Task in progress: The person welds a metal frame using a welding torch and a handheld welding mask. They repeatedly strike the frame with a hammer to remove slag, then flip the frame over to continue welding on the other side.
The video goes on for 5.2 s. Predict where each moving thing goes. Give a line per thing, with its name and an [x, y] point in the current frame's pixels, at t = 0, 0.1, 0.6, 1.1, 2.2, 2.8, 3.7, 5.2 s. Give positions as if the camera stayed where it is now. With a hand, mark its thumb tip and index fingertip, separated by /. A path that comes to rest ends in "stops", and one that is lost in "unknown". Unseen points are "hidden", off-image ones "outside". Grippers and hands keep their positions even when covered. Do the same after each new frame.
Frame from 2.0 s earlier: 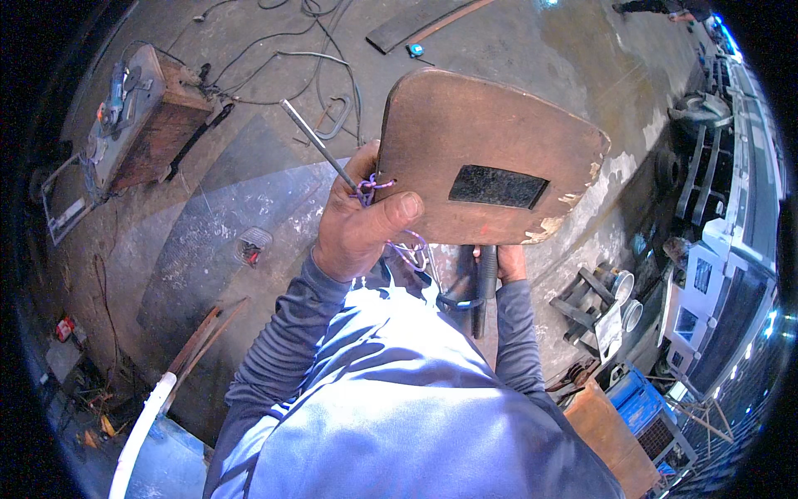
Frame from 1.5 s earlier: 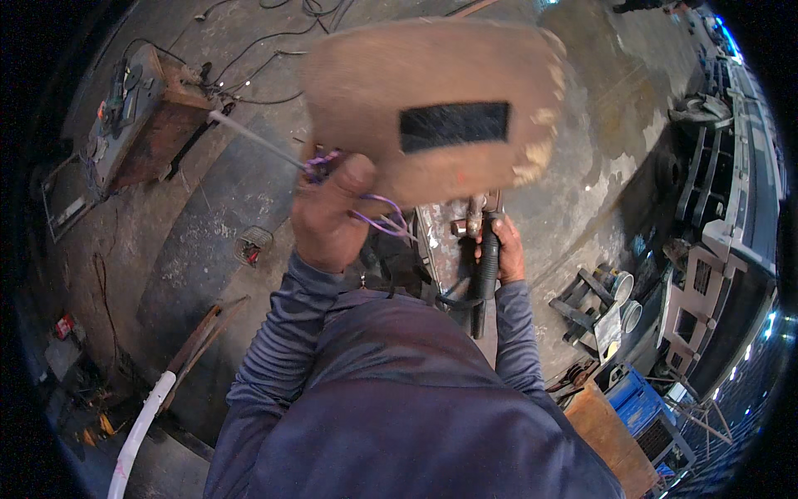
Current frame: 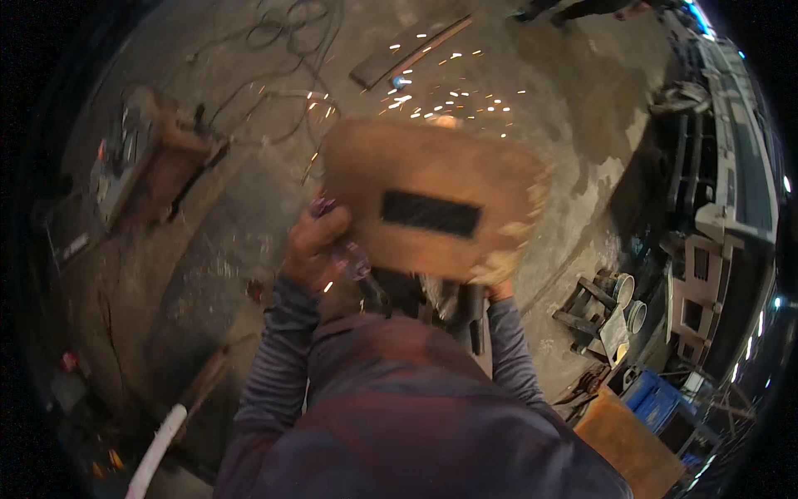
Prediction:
brown handheld welding mask: [434, 200] [411, 220] [366, 252] [340, 253] [320, 201] [327, 204] [331, 206] [331, 213]
welding torch (electrode holder): [475, 312] [454, 159] [311, 122] [273, 161] [280, 145] [283, 147] [290, 142] [257, 179]
thin welding rod: hidden hidden [275, 223] [264, 246] [257, 231] [265, 235] [270, 238] [279, 258]
left hand: [348, 231]/[350, 198] [338, 233]/[339, 205] [295, 241]/[320, 216] [280, 247]/[301, 222] [266, 222]/[288, 209] [268, 223]/[291, 210] [274, 227]/[300, 216] [277, 241]/[285, 229]
right hand: [480, 247]/[472, 241] [471, 236]/[464, 226] [320, 160]/[332, 150] [366, 218]/[372, 187] [464, 294]/[482, 278] [462, 293]/[483, 276] [464, 293]/[484, 275] [578, 31]/[615, 13]

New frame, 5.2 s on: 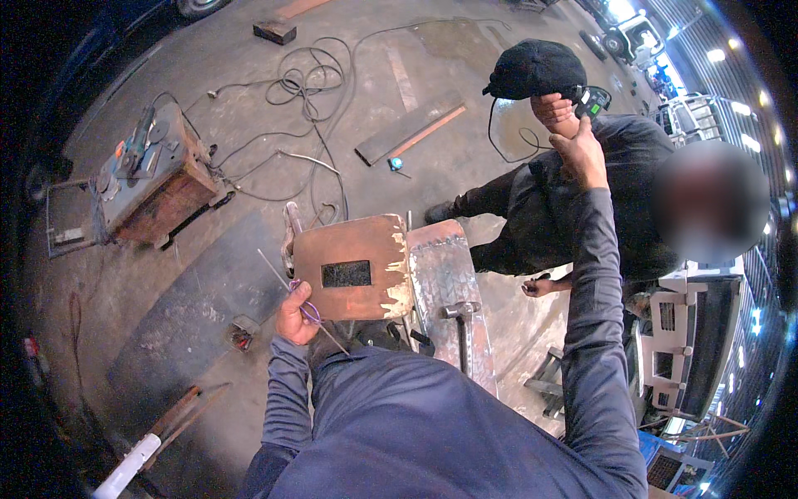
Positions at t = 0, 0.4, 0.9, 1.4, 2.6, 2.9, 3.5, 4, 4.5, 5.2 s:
brown handheld welding mask: [352, 268] [349, 270] [338, 266] [343, 273] [338, 278] [337, 273] [347, 256] [370, 269] [443, 315] [336, 226]
welding torch (electrode holder): [292, 227] [295, 226] [293, 217] [296, 219] [295, 221] [300, 219] [324, 196] [362, 182] [411, 199] [510, 304]
ball-peen hammer: [461, 328] [461, 328] [463, 320] [479, 266] [477, 252] [474, 260] [472, 349] [471, 357] [465, 349] [456, 339]
thin welding rod: [301, 301] [302, 305] [286, 298] [288, 302] [284, 303] [285, 302] [296, 283] [314, 263] [294, 255] [265, 242]
left hand: [302, 285]/[309, 276] [300, 288]/[308, 278] [292, 284]/[302, 276] [295, 289]/[303, 281] [290, 293]/[300, 285] [289, 284]/[302, 277] [299, 261]/[313, 255] [322, 254]/[337, 246] [402, 289]/[413, 265] [272, 232]/[288, 219]
right hand: [554, 136]/[582, 117] [476, 259]/[485, 246] [461, 338]/[472, 322] [470, 263]/[468, 255] [471, 238]/[470, 238] [468, 246]/[467, 245] [462, 351]/[473, 338] [459, 338]/[462, 330] [412, 260]/[404, 257] [520, 316]/[502, 310]

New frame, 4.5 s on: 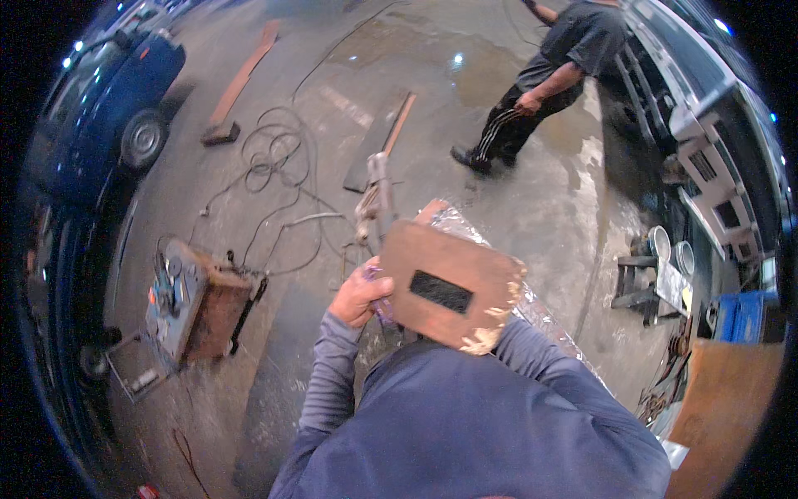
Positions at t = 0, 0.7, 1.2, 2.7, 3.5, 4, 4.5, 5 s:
brown handheld welding mask: [446, 287] [334, 261] [355, 224] [411, 165] [478, 189] [478, 193] [458, 184] [419, 162]
welding torch (electrode holder): [378, 206] [516, 246] [503, 257] [491, 246] [512, 287] [512, 289] [504, 274] [489, 251]
thin welding rod: [314, 299] [285, 301] [321, 285] [367, 203] [417, 202] [414, 206] [403, 210] [390, 209]
left hand: [393, 283]/[402, 258] [286, 291]/[295, 275] [306, 262]/[315, 251] [371, 190]/[374, 185] [450, 204]/[429, 189] [450, 209]/[429, 193] [434, 227]/[420, 197] [384, 188]/[389, 191]
right hand: [416, 253]/[411, 254] [530, 252]/[513, 254] [512, 252]/[504, 258] [501, 244]/[491, 251] [500, 259]/[494, 265] [500, 260]/[493, 266] [499, 255]/[491, 259] [497, 251]/[486, 254]

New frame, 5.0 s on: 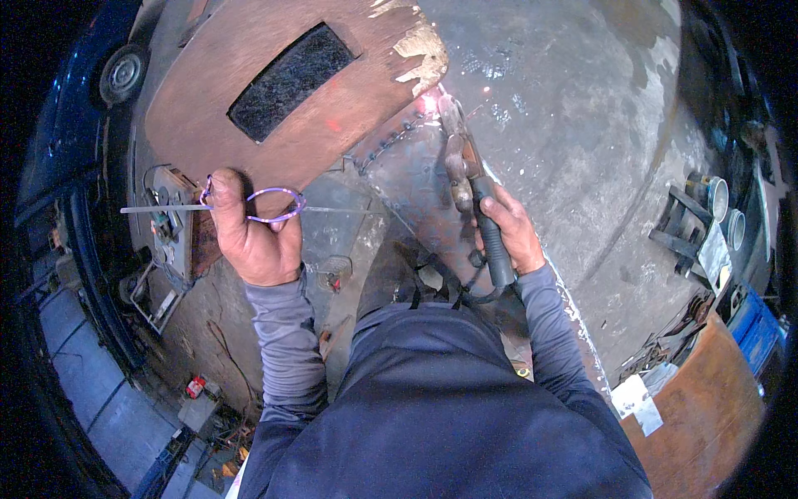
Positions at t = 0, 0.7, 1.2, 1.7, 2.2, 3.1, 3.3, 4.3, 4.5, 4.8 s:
brown handheld welding mask: [294, 85] [426, 145] [433, 149] [372, 246] [335, 274] [300, 235] [301, 241] [300, 245] [302, 246] [293, 245]
welding torch (electrode holder): [476, 190] [498, 257] [499, 258] [401, 141] [255, 176] [238, 192] [236, 203] [240, 208] [244, 210] [238, 215]
ball-peen hammer: [478, 259] [478, 259] [478, 259] [478, 259] [478, 259] [510, 271] [480, 192] [458, 114] [459, 118] [450, 127]
thin welding rod: [237, 208] [278, 208] [283, 206] [275, 246] [265, 278] [260, 266] [262, 275] [264, 281] stops
left hand: [220, 177]/[234, 172] [335, 218]/[311, 149] [333, 208]/[328, 144] [290, 257]/[309, 222] [272, 285]/[290, 247] [258, 260]/[269, 241] [260, 268]/[271, 249] [261, 275]/[274, 254] [264, 272]/[278, 261] [259, 273]/[270, 254]
right hand: [484, 199]/[475, 189] [492, 213]/[486, 211] [492, 213]/[487, 206] [431, 202]/[429, 173] [275, 221]/[284, 194] [504, 249]/[516, 230] [470, 169]/[482, 153] [455, 112]/[469, 91] [452, 117]/[466, 98] [443, 123]/[458, 103]

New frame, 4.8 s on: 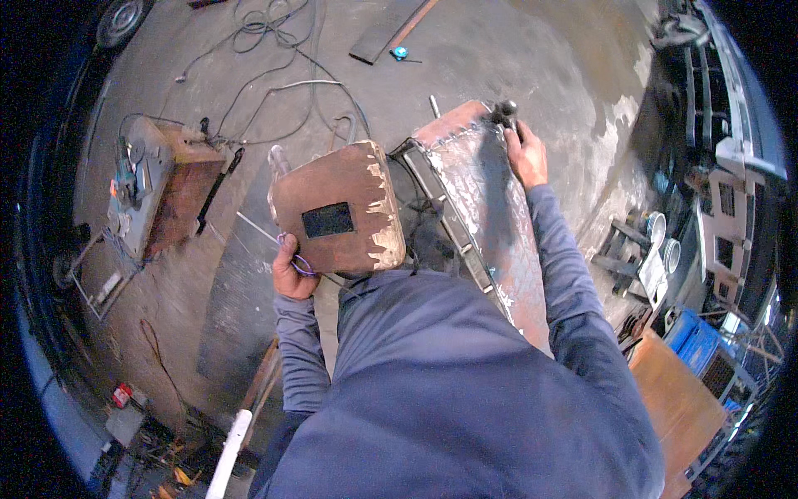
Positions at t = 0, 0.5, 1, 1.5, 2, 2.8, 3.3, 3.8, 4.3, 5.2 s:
brown handheld welding mask: [337, 210] [319, 203] [314, 196] [305, 196] [301, 184] [323, 127] [321, 103] [323, 98] [316, 99] [295, 95]
welding torch (electrode holder): [278, 163] [258, 170] [257, 161] [256, 159] [261, 145] hidden hidden hidden hidden hidden
ball-peen hammer: [512, 135] [504, 141] [506, 135] [514, 174] [522, 244] stops
thin welding rod: [287, 247] [274, 244] [269, 240] [260, 237] [255, 229] [264, 173] [256, 111] [256, 103] [254, 106] [235, 113]
left hand: [289, 235]/[300, 217] [276, 233]/[287, 218] [270, 229]/[280, 211] [259, 225]/[283, 215] [254, 215]/[276, 201] [263, 141]/[281, 146] [270, 91]/[283, 99] [271, 84]/[285, 90] [267, 87]/[278, 94] [248, 92]/[259, 95]
right hand: [508, 130]/[514, 120] [498, 135]/[498, 132] [501, 127]/[504, 118] [509, 173]/[518, 160] [514, 250]/[522, 231] [509, 281]/[514, 271] [368, 262]/[377, 255] [348, 271]/[355, 265] [342, 279]/[345, 275] [339, 293]/[340, 291]

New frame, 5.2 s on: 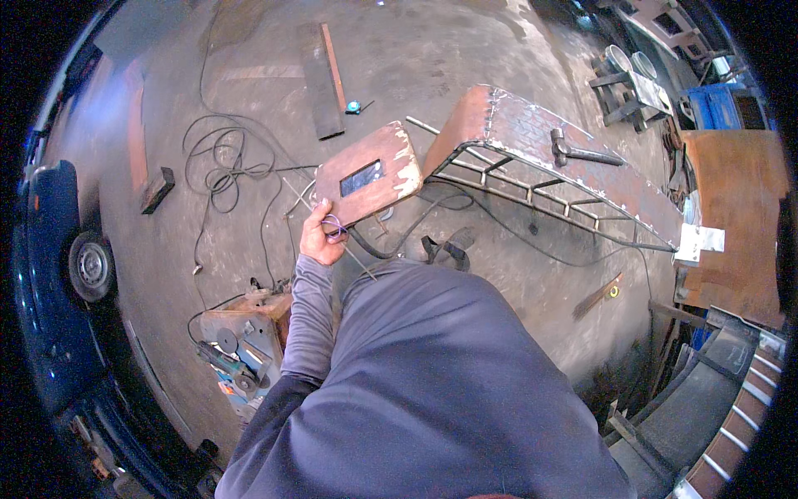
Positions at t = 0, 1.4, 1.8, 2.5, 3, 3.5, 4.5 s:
brown handheld welding mask: [367, 176] [384, 222] [408, 241] [413, 250] [410, 243] [409, 239] [497, 214]
ball-peen hammer: [579, 152] [575, 149] [559, 149] [516, 112] [514, 122] [506, 132] [544, 133]
thin welding rod: [327, 226] [388, 281] [430, 300] [440, 305] [436, 302] [429, 299] [441, 265]
left hand: [325, 201]/[333, 199] [373, 265]/[377, 257] [407, 288]/[411, 287] [417, 301]/[420, 297] [412, 294]/[415, 288] [407, 291]/[412, 283] [467, 254]/[441, 223]
right hand: [492, 298]/[490, 298] [579, 158]/[576, 140] [561, 153]/[554, 136] [520, 124]/[515, 100] [515, 128]/[508, 112] [513, 141]/[506, 122] [542, 139]/[535, 127]

